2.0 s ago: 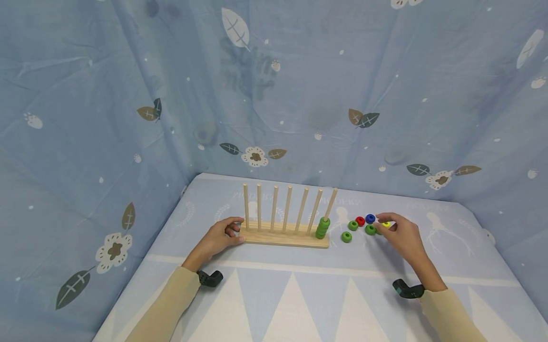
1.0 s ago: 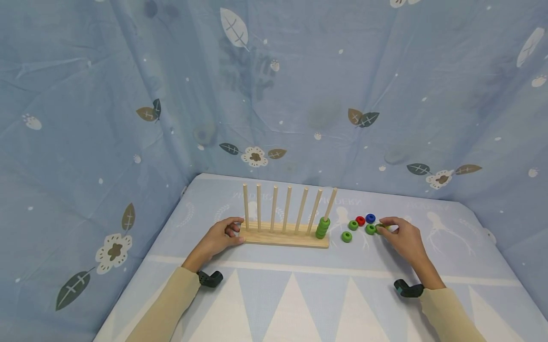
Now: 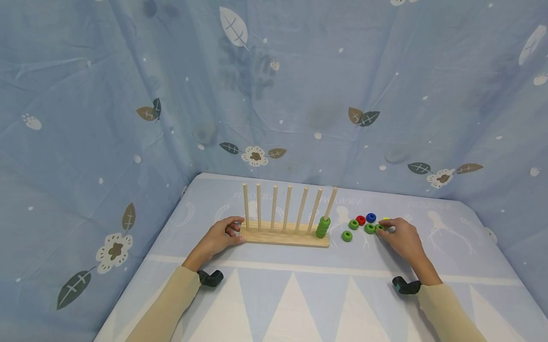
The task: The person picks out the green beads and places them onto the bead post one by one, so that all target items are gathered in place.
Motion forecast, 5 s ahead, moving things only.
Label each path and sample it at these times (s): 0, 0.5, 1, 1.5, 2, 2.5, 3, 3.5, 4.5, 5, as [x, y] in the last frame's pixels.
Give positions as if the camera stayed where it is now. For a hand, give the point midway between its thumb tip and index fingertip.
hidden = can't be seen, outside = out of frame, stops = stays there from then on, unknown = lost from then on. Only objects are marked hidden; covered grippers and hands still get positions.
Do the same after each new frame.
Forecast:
green wooden bead: [378, 227] [379, 228] [380, 227] [381, 228] [380, 227] [375, 228] [370, 228] [366, 226] [360, 217] [360, 213]
right hand: [377, 230] [377, 231] [379, 231] [379, 230] [377, 229] [373, 229] [367, 230] [363, 227] [357, 218] [357, 214]

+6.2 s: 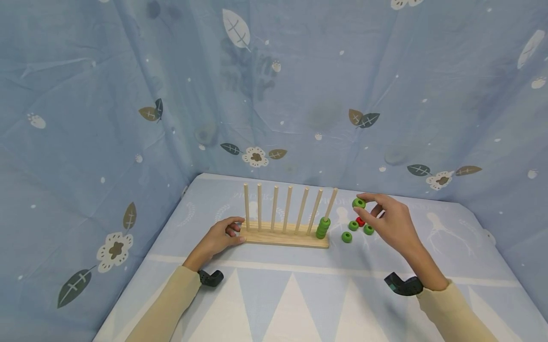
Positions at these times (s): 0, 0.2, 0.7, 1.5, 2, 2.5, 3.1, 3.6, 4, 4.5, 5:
green wooden bead: [359, 203] [358, 202] [355, 199] [352, 193] [349, 190] [345, 188] [339, 186] [337, 188] [326, 217] stops
right hand: [355, 205] [354, 204] [352, 200] [348, 195] [345, 193] [342, 191] [336, 188] [334, 190] [335, 192] [342, 202] [346, 211]

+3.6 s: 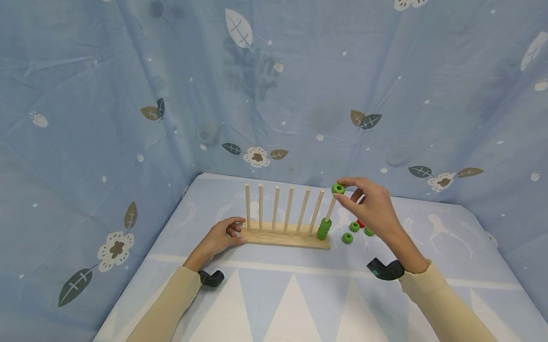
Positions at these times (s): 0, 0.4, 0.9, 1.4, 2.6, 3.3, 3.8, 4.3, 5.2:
green wooden bead: [338, 189] [327, 218] stops
right hand: [336, 190] [337, 193] [344, 203] [348, 213] [353, 226] [353, 233] [350, 235] [348, 238] [346, 239]

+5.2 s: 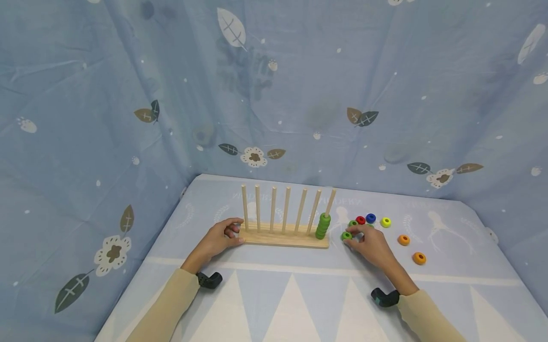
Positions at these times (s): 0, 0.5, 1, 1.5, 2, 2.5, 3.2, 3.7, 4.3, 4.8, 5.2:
green wooden bead: [347, 237] [348, 236] [350, 233] [350, 230] [351, 226] [351, 223] [350, 217] [350, 213] [350, 207] [350, 202] [349, 197]
right hand: [344, 238] [346, 238] [347, 236] [347, 232] [348, 227] [348, 224] [347, 219] [347, 215] [348, 209] [347, 203] [346, 200]

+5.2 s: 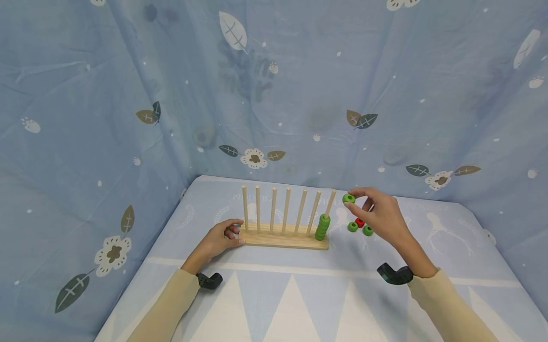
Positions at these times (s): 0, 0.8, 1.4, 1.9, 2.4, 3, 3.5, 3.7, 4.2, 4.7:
green wooden bead: [348, 199] [346, 194] [345, 189] [343, 187] [339, 186] [335, 189] [326, 214] stops
right hand: [346, 201] [344, 196] [342, 192] [340, 189] [336, 189] [332, 192] [340, 195] [345, 199] [353, 205] [357, 210]

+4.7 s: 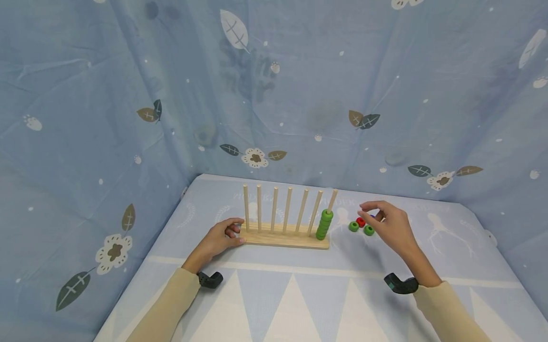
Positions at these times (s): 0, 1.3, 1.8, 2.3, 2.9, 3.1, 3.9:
right hand: [359, 210] [368, 223] [369, 224] [367, 228] stops

